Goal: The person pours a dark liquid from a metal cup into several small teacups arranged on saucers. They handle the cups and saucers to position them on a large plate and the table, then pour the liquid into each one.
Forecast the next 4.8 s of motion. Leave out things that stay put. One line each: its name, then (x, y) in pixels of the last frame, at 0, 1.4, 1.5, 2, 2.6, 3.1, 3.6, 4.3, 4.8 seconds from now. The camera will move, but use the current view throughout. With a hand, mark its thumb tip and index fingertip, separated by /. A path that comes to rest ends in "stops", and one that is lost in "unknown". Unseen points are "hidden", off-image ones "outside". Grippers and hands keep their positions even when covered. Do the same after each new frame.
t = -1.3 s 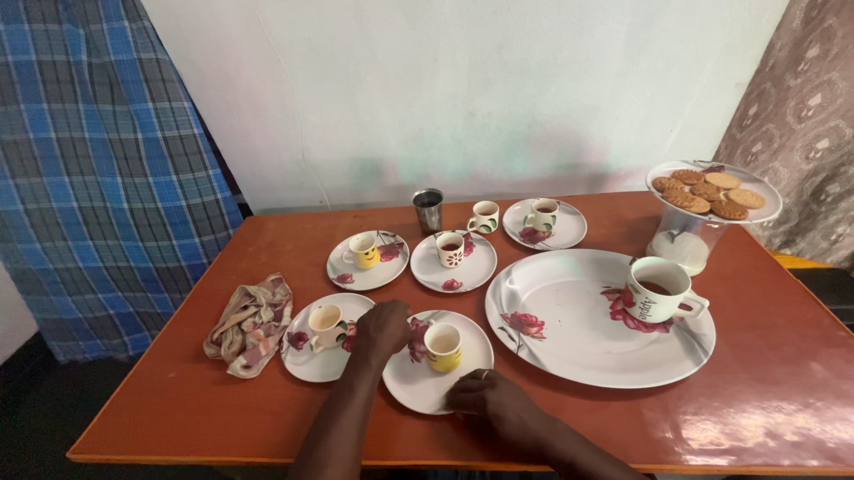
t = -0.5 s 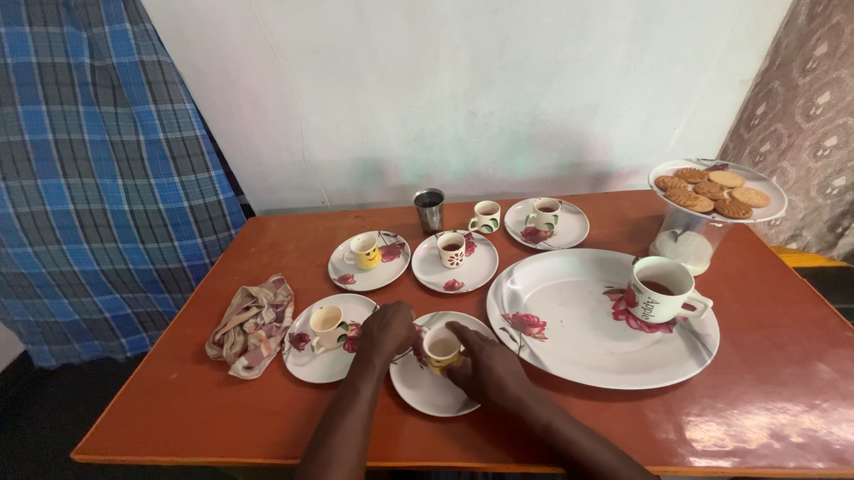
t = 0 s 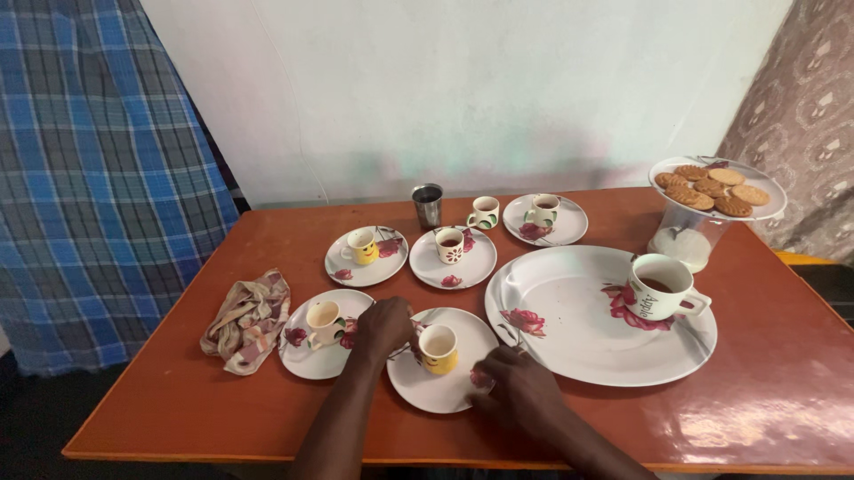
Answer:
yellow smiley teacup: (438, 349) (462, 327) (479, 320) (554, 303) (568, 304) (569, 305) (573, 298) stops
white rose saucer: (442, 360) (468, 339) (484, 332) (558, 312) (572, 310) stops
left hand: (412, 325)/(408, 312) (429, 305)/(426, 302) (444, 298)/(441, 296) (514, 278)/(515, 272) (524, 278)/(522, 278) (543, 305)/(523, 285) (573, 302)/(548, 261) (574, 331)/(556, 262) (574, 329)/(556, 265)
right hand: (473, 400)/(476, 376) (514, 385)/(509, 377) (535, 376)/(528, 370) (613, 360)/(609, 353) (621, 348)/(618, 341) (624, 344)/(614, 338) (686, 314)/(715, 308) (678, 296)/(683, 306) (697, 292)/(685, 307)

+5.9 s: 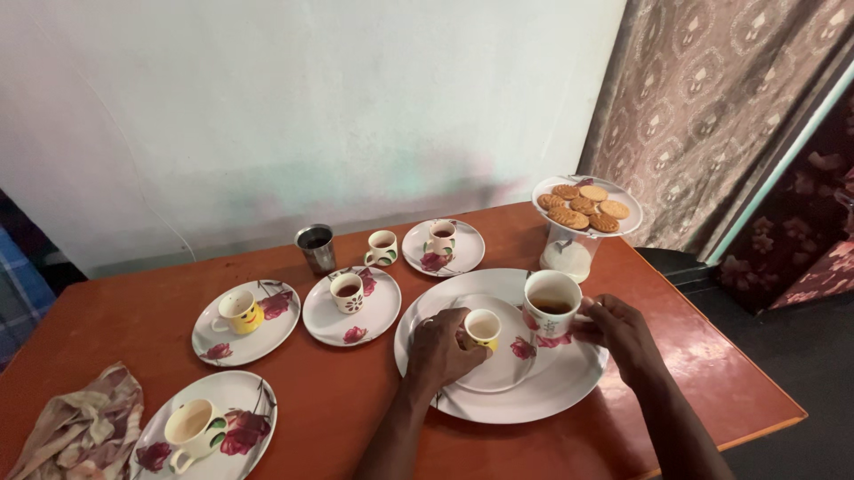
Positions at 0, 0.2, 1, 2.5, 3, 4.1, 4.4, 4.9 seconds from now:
large white mug with lettering: (551, 303) (533, 294) (525, 292) (499, 294) (495, 295) (506, 292) (530, 290) (550, 295)
right hand: (589, 299)/(581, 313) (572, 293)/(560, 301) (560, 284)/(555, 297) (528, 302)/(532, 285) (523, 301)/(528, 287) (545, 285)/(538, 300) (570, 287)/(560, 299) (584, 294)/(583, 309)

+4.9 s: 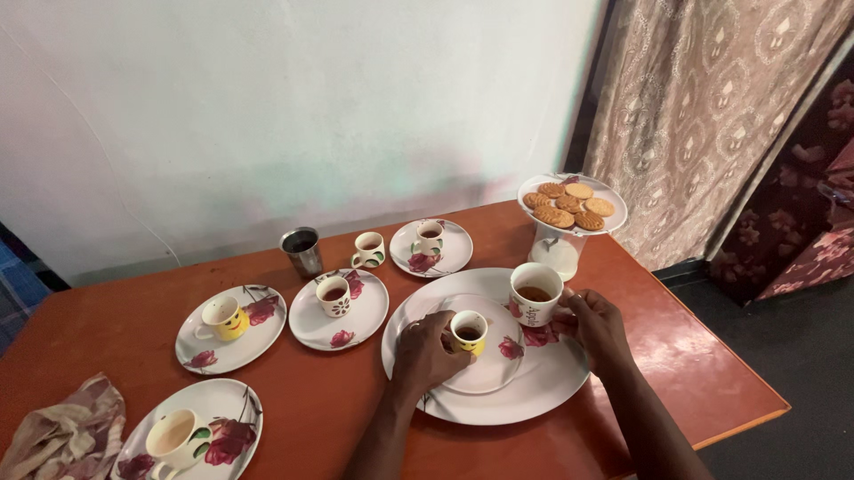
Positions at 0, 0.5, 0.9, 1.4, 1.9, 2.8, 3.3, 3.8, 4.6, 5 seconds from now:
yellow smiley teacup: (468, 333) (473, 333) (471, 333) (470, 332) (468, 334) (439, 377) (430, 380) (427, 381) (428, 377) (429, 371)
large white mug with lettering: (535, 293) (536, 297) (535, 296) (534, 295) (533, 297) (505, 325) (496, 298) (495, 272) stops
large oval rose plate: (487, 345) (487, 345) (487, 345) (487, 345) (487, 345) (458, 386) (453, 390) (457, 384) stops
left hand: (473, 357)/(458, 322) (476, 356)/(462, 317) (476, 354)/(461, 320) (475, 355)/(458, 320) (473, 361)/(455, 325) (446, 408)/(428, 372) (439, 407)/(421, 370) (436, 408)/(417, 371) (437, 403)/(419, 371) (438, 397)/(416, 358)
right hand: (569, 291)/(568, 306) (568, 294)/(565, 306) (568, 293)/(565, 306) (568, 293)/(561, 306) (568, 296)/(558, 308) (545, 322)/(538, 334) (530, 296)/(525, 311) (528, 275)/(520, 282) (520, 272)/(512, 275) (526, 271)/(516, 280)

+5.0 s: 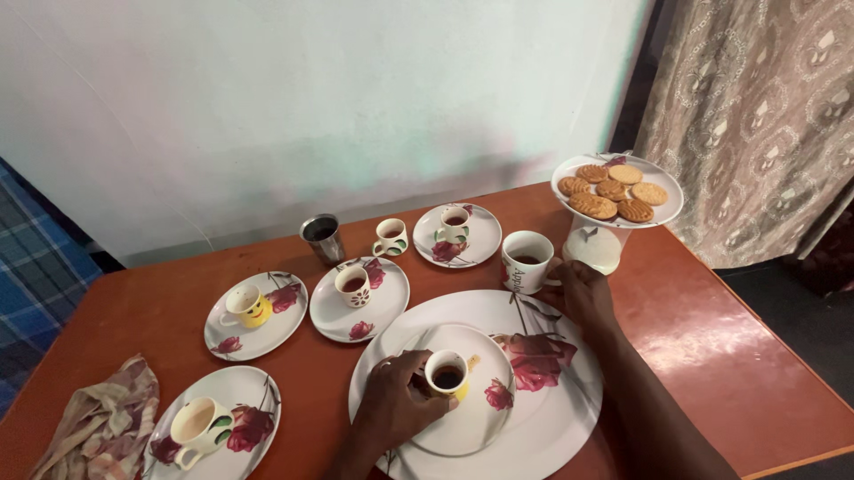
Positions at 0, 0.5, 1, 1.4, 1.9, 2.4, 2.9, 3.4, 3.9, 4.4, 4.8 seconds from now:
yellow smiley teacup: (248, 305) (248, 305) (248, 305) (248, 305) (248, 305) (248, 305) (248, 305) (248, 305) (248, 305) (232, 300) (225, 288)
white rose saucer: (255, 316) (255, 316) (255, 316) (255, 316) (255, 316) (255, 316) (255, 316) (255, 316) (252, 312) (244, 309) (237, 297)
left hand: (454, 403)/(434, 358) (456, 400)/(437, 358) (456, 401)/(438, 362) (452, 403)/(436, 353) (435, 400)/(421, 367) (429, 398)/(420, 370) (391, 399)/(381, 373) (321, 373)/(312, 358) (207, 351)/(206, 353) (200, 355)/(213, 344) (202, 349)/(213, 335)
right hand: (562, 267)/(550, 275) (556, 263)/(546, 271) (557, 263)/(546, 271) (550, 264)/(576, 268) (474, 400)/(460, 338) (477, 381)/(466, 331) (511, 359)/(503, 332) (468, 327)/(464, 304) (299, 348)/(286, 333) (277, 350)/(275, 339) (272, 332)/(265, 320)

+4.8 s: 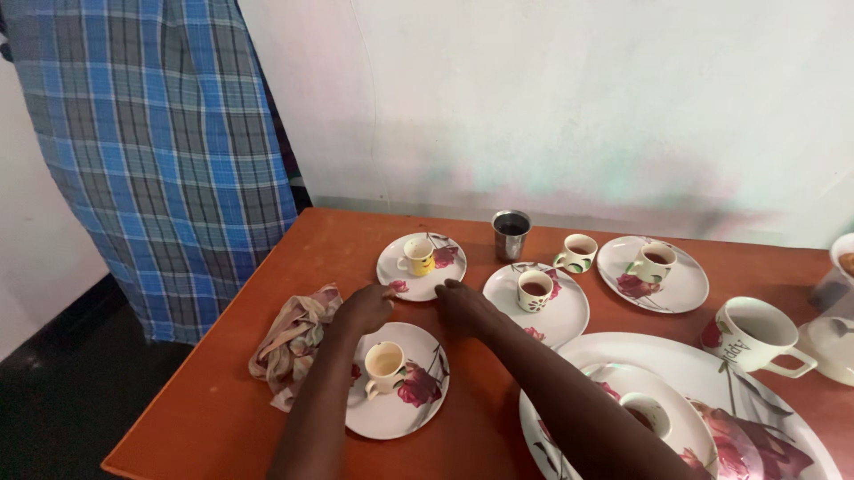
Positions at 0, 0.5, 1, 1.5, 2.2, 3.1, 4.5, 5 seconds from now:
yellow smiley teacup: (646, 416) (646, 416) (646, 416) (646, 416) (646, 416) (646, 416) (529, 329) (393, 328)
white rose saucer: (635, 427) (635, 427) (635, 427) (635, 427) (635, 427) (645, 441) (531, 345) (400, 341)
cream teacup with green leaves: (386, 367) (391, 368) (375, 377) (408, 390) (465, 402) (483, 417) stops
white rose saucer: (392, 380) (395, 382) (382, 390) (413, 404) (465, 418) (482, 431) stops
left hand: (390, 303)/(397, 294) (361, 336)/(370, 325) (343, 346)/(359, 332) (373, 348)/(385, 346) (414, 361)/(428, 363) (526, 365)/(529, 368) (458, 311)/(457, 319) (337, 323)/(339, 326)
right hand: (446, 310)/(442, 298) (449, 363)/(438, 341) (452, 377)/(441, 348) (510, 369)/(502, 342) (711, 398)/(700, 388) (722, 442)/(715, 429) (597, 338)/(597, 322) (454, 317)/(452, 306)

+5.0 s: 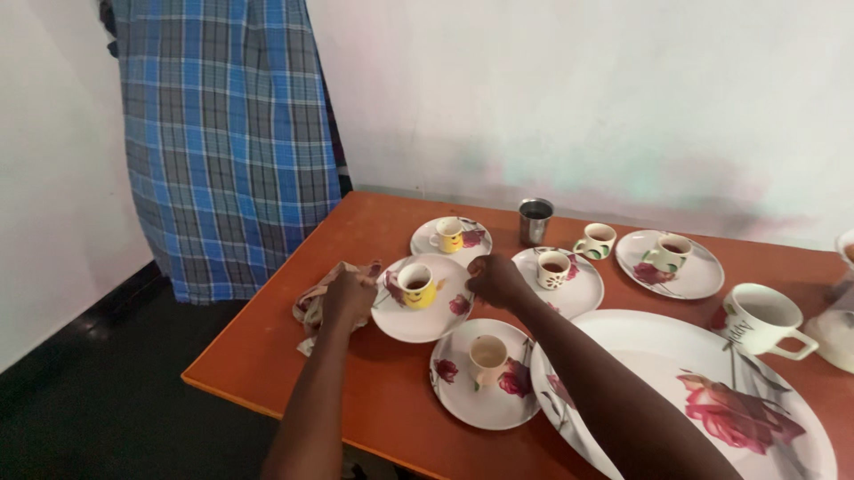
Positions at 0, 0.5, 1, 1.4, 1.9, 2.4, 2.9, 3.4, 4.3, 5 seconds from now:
yellow smiley teacup: (416, 285) (391, 298) stops
white rose saucer: (422, 299) (397, 312) stops
large white mug with lettering: (759, 319) (759, 319) (759, 319) (759, 319) (759, 319) (759, 319) (759, 319) (759, 319) (752, 327) (747, 331)
left hand: (369, 282)/(370, 286) (346, 303)/(349, 307) (344, 302)/(346, 307) (346, 305)/(348, 305) (409, 320)/(411, 315) (439, 361)/(436, 345) (430, 351)/(430, 342) (480, 296)/(476, 293) (548, 240)/(522, 198) (547, 224)/(515, 192)
right hand: (470, 284)/(469, 276) (443, 297)/(438, 289) (443, 305)/(441, 301) (464, 299)/(460, 290) (514, 327)/(510, 317) (519, 327)/(509, 323) (516, 316)/(510, 315) (576, 296)/(572, 291) (739, 325)/(783, 284) (729, 326)/(791, 294)

